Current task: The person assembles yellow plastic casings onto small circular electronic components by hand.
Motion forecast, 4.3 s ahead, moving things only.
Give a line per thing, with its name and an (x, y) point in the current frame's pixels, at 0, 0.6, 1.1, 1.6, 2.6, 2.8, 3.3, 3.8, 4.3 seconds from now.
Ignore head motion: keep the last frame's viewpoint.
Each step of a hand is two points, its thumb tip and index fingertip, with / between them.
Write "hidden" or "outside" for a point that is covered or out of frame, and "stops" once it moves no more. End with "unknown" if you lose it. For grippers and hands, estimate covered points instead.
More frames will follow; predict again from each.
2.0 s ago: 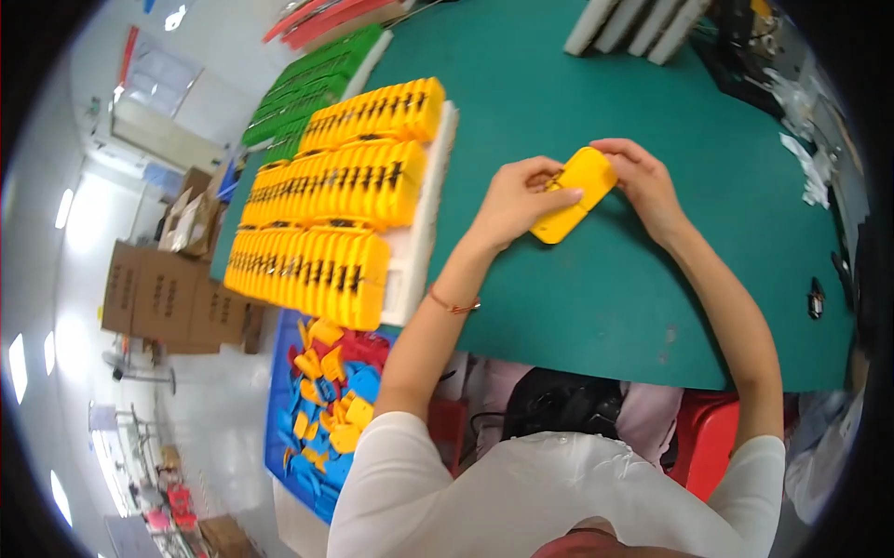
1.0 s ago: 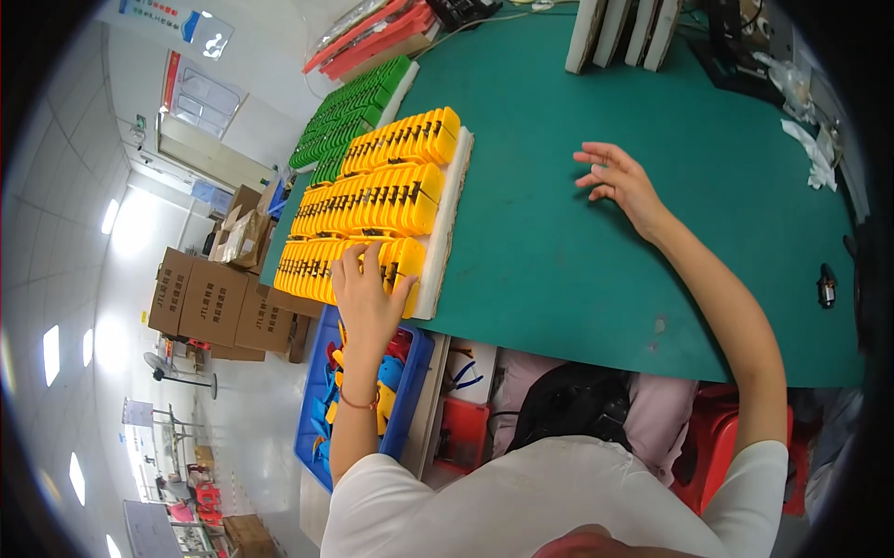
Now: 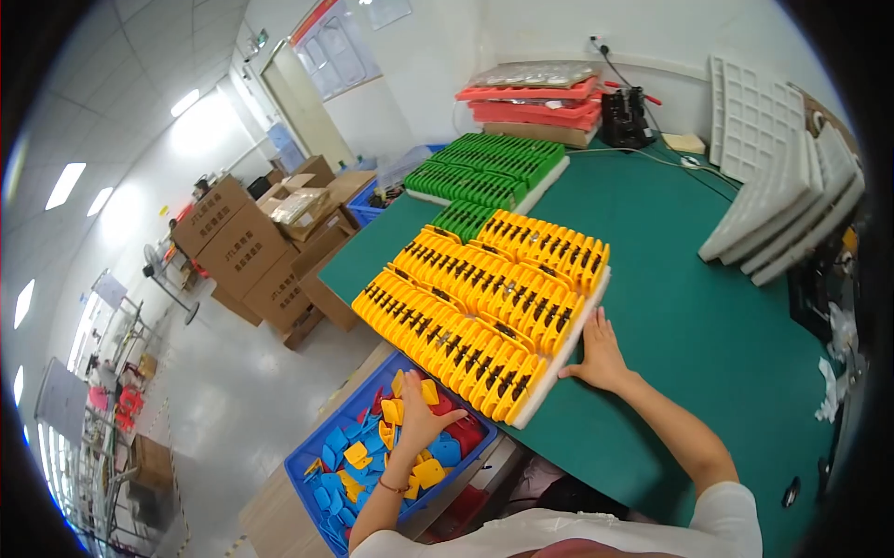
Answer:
left hand: (464, 413)/(410, 373) (470, 406)/(417, 371) (457, 396)/(429, 361) (449, 390)/(417, 357) (447, 394)/(430, 365) (441, 388)/(427, 361) (421, 366)/(428, 356) (420, 363)/(433, 354) (425, 360)/(433, 348)
right hand: (560, 377)/(592, 311) (561, 371)/(589, 308) (549, 367)/(579, 310) (542, 364)/(572, 310) (535, 366)/(555, 317) (535, 358)/(551, 313) (600, 275)/(604, 253) (592, 259)/(587, 249) (589, 269)/(587, 245)

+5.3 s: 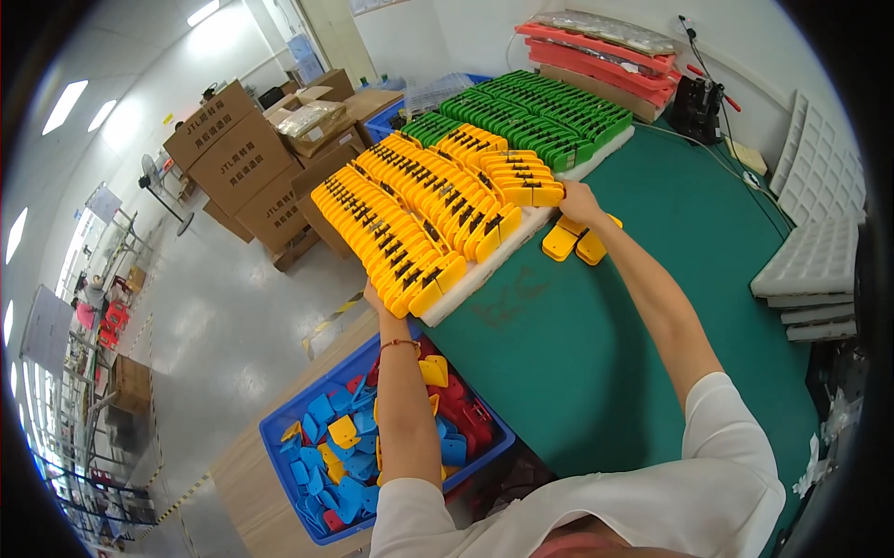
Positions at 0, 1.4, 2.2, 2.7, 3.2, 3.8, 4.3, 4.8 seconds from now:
assembled yellow casing: (564, 236) (564, 236) (564, 236) (564, 236) (564, 236) (564, 236) (566, 240) (543, 188)
right hand: (562, 199)/(558, 189) (555, 189)/(543, 169) (542, 197)/(542, 170) (536, 206)/(494, 152) (540, 197)/(496, 154) (530, 196)/(493, 145) (572, 258)/(548, 232) (548, 202)/(541, 180)

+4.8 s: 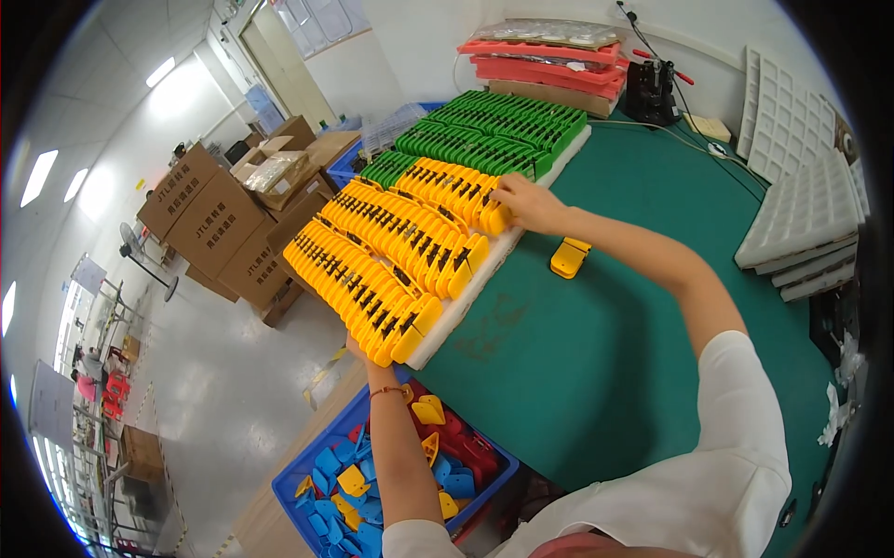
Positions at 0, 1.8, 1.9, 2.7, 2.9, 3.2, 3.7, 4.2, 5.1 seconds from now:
white tray filled with yellow casings: (400, 243) (411, 240) (428, 238) (406, 244) (410, 235) (401, 241) stops
empty white foam tray: (799, 216) (799, 216) (799, 216) (778, 265) (728, 304) (654, 313) (652, 317) (618, 392) (595, 332)
left hand: (352, 320)/(360, 300) (378, 304)/(374, 286) (387, 296)/(389, 276) (394, 258)/(400, 251) (363, 293)/(369, 288) (300, 347)/(295, 345) (545, 401)/(543, 375) (591, 535)/(600, 512) (420, 507)/(414, 493)
right hand: (510, 222)/(498, 202) (525, 214)/(540, 174) (539, 208)/(556, 168) (822, 326)/(848, 305) (755, 497)/(789, 459) unknown

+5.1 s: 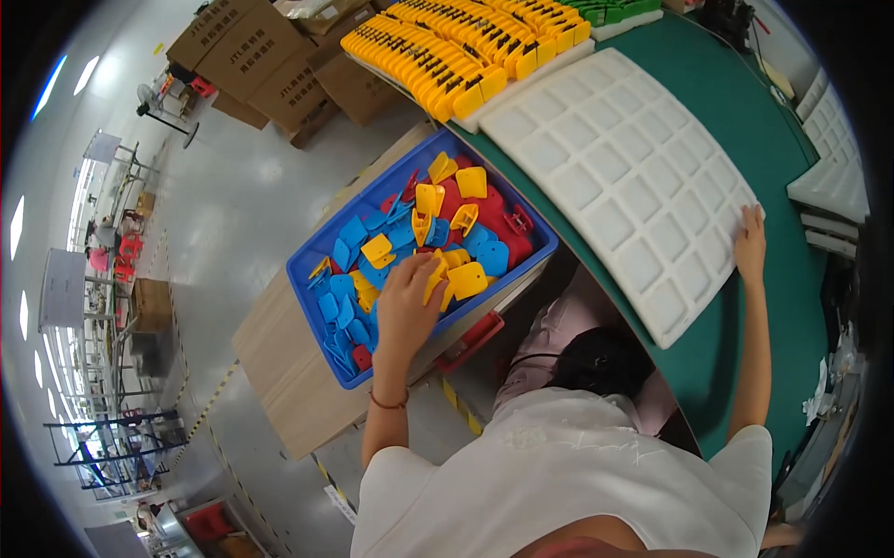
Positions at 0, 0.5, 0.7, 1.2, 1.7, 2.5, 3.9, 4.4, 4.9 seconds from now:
bunch of yellow casing halves: (450, 276) (456, 274) (422, 266) (347, 278) (319, 287) (309, 315) (791, 319) stops
bunch of yellow casing halves: hidden hidden hidden (443, 206) (443, 206) (443, 206) (443, 206) (453, 217) (389, 214)
left hand: (447, 284)/(444, 265) (466, 284)/(447, 258) (440, 276)/(417, 258) (317, 278)/(334, 260) (279, 288)/(307, 264) (264, 311)/(295, 287) (453, 136)/(449, 120) (453, 228)/(441, 206) (380, 212)/(374, 210)
right hand: (746, 231)/(744, 206) (529, 284)/(506, 262) (473, 292)/(456, 271) (466, 301)/(452, 266) (457, 293)/(455, 271) (456, 289)/(443, 273) (694, 230)/(696, 202) (463, 198)/(454, 179) (443, 171)/(447, 162)

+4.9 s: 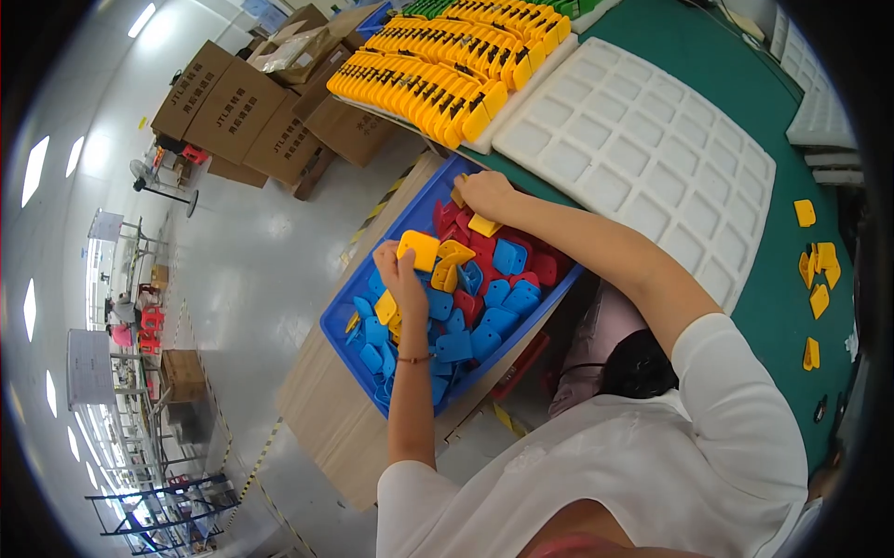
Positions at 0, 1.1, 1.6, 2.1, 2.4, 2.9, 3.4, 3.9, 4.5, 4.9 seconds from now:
bunch of yellow casing halves: (478, 215) (741, 169) (831, 273) hidden hidden hidden hidden hidden hidden hidden
bunch of yellow casing halves: (418, 252) (458, 251) (768, 228) (792, 308) hidden hidden hidden hidden hidden hidden
bunch of yellow casing halves: hidden hidden hidden hidden hidden (393, 309) (400, 325) (395, 303) (489, 194) (588, 165)
bunch of yellow casing halves: hidden hidden hidden hidden hidden (407, 343) (413, 344) (414, 348) (368, 324) (340, 307)
left hand: (408, 252)/(401, 251) (458, 259)/(443, 244) (763, 244)/(768, 216) (762, 201)/(759, 146) (413, 262)/(394, 242) (404, 348)/(383, 327) (421, 348)/(407, 349) (413, 352)/(398, 356) (350, 317)/(349, 313) (330, 319)/(330, 315)
right hand: (461, 197)/(463, 188) (750, 151)/(746, 144) (827, 271)/(835, 259) (789, 331)/(822, 299) (818, 251)/(831, 222) (603, 232)/(578, 198) (410, 325)/(385, 313) (406, 301)/(409, 292) (488, 175)/(464, 185) (591, 146)/(572, 156)

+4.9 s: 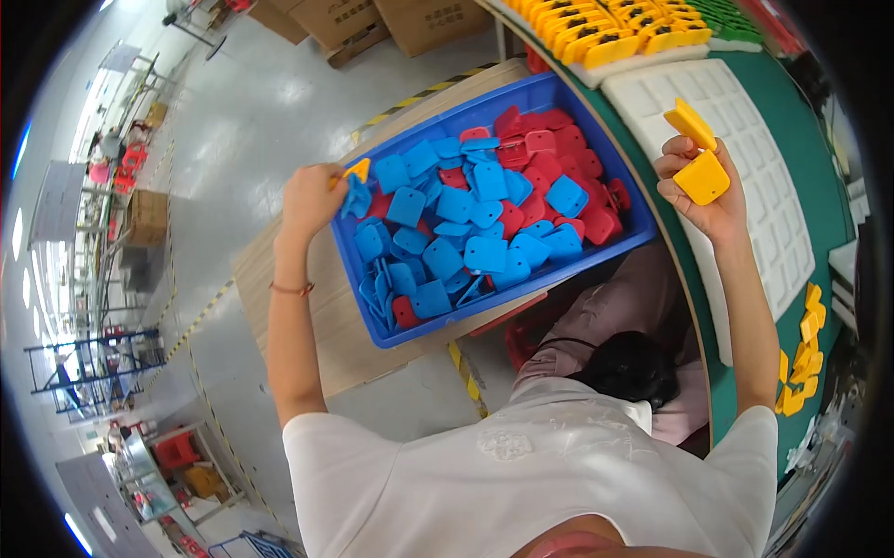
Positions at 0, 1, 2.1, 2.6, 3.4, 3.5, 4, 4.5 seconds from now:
bunch of yellow casing halves: (697, 156) (791, 414) (794, 409) (801, 389) hidden hidden hidden hidden
bunch of yellow casing halves: (355, 173) (551, 108) (390, 188) (636, 126) hidden hidden hidden hidden
left hand: (340, 182)/(340, 178) (539, 112)/(535, 103) (413, 173)/(382, 174) (641, 166)/(636, 125) (557, 198)/(552, 143) (405, 246)/(364, 219) (473, 266)/(465, 232) (445, 275)/(442, 246)
right hand: (709, 143)/(690, 140) (806, 407)/(803, 392) (811, 402)/(809, 385) (807, 403)/(805, 388) (770, 351)/(805, 360) (785, 342)/(818, 352) (800, 333)/(829, 323) (764, 455)/(793, 442)

